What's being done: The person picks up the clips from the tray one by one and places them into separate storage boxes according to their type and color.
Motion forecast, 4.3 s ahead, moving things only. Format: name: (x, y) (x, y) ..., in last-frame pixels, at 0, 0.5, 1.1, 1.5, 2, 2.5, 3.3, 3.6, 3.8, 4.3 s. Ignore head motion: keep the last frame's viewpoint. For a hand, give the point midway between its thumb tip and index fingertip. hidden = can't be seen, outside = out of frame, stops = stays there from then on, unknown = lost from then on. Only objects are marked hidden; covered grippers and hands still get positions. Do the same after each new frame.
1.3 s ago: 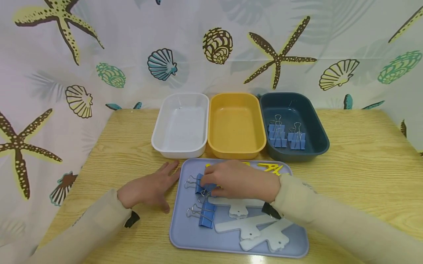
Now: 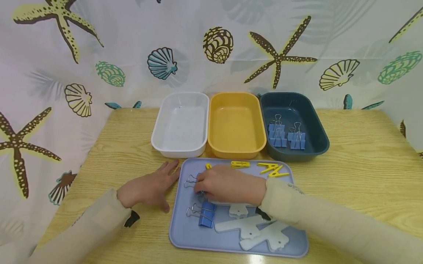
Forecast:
blue binder clip: (204, 194) (203, 194) (207, 189) (209, 189) (209, 189) (210, 189) (213, 187) (214, 185) (215, 185) (219, 183)
right hand: (203, 192) (203, 187) (208, 185) (208, 182) (210, 181) (211, 183) (213, 180) (215, 177) stops

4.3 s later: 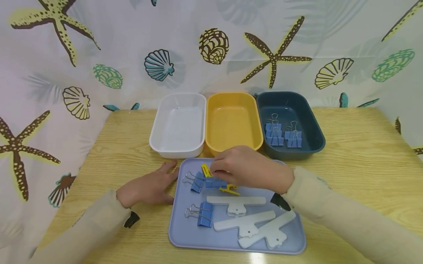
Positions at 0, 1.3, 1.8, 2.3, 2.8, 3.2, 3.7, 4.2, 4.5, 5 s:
blue binder clip: (216, 182) (230, 176) (233, 175) (237, 172) (240, 170) (243, 167) (246, 163) (247, 156) (254, 151) (263, 146)
right hand: (215, 175) (230, 170) (234, 168) (241, 165) (242, 162) (244, 159) (249, 155) (252, 148) (258, 142) (266, 137)

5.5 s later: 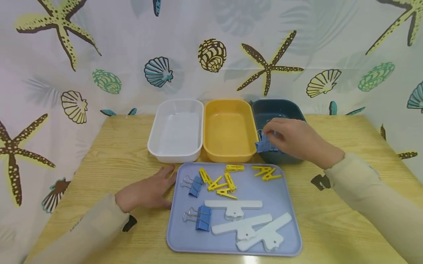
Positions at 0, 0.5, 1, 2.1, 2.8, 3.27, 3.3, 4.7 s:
blue binder clip: (266, 144) (269, 142) (273, 140) (281, 138) (284, 136) (286, 134) (286, 134) (292, 126)
right hand: (266, 135) (270, 132) (275, 130) (280, 129) (283, 126) (287, 124) (287, 124) (292, 116)

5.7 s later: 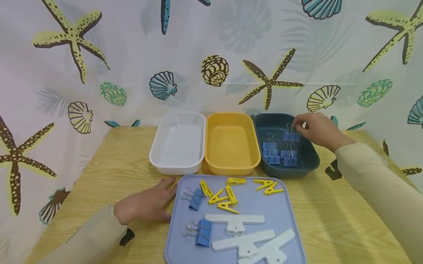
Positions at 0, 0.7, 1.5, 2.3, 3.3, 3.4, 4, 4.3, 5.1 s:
blue binder clip: (291, 136) (290, 133) (291, 141) (291, 145) stops
right hand: (292, 128) (291, 126) (291, 132) (290, 136) (290, 135) (289, 135) (290, 135) (289, 133) (271, 137)

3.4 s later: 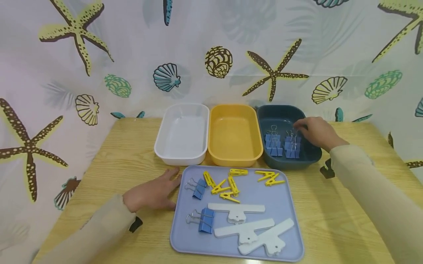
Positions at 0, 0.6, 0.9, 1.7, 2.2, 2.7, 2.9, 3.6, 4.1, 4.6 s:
right hand: (293, 128) (294, 128) (292, 127) (274, 131) (266, 137) (255, 143) (249, 146) (236, 157) (229, 164) (222, 174)

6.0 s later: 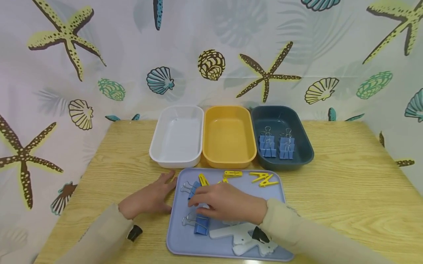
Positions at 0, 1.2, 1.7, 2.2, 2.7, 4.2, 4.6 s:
blue binder clip: (201, 224) (200, 228) (198, 229) (194, 226) (195, 223) (225, 190) (239, 173)
right hand: (195, 206) (188, 216) (189, 217) (190, 215) (194, 209) (228, 177) (243, 161)

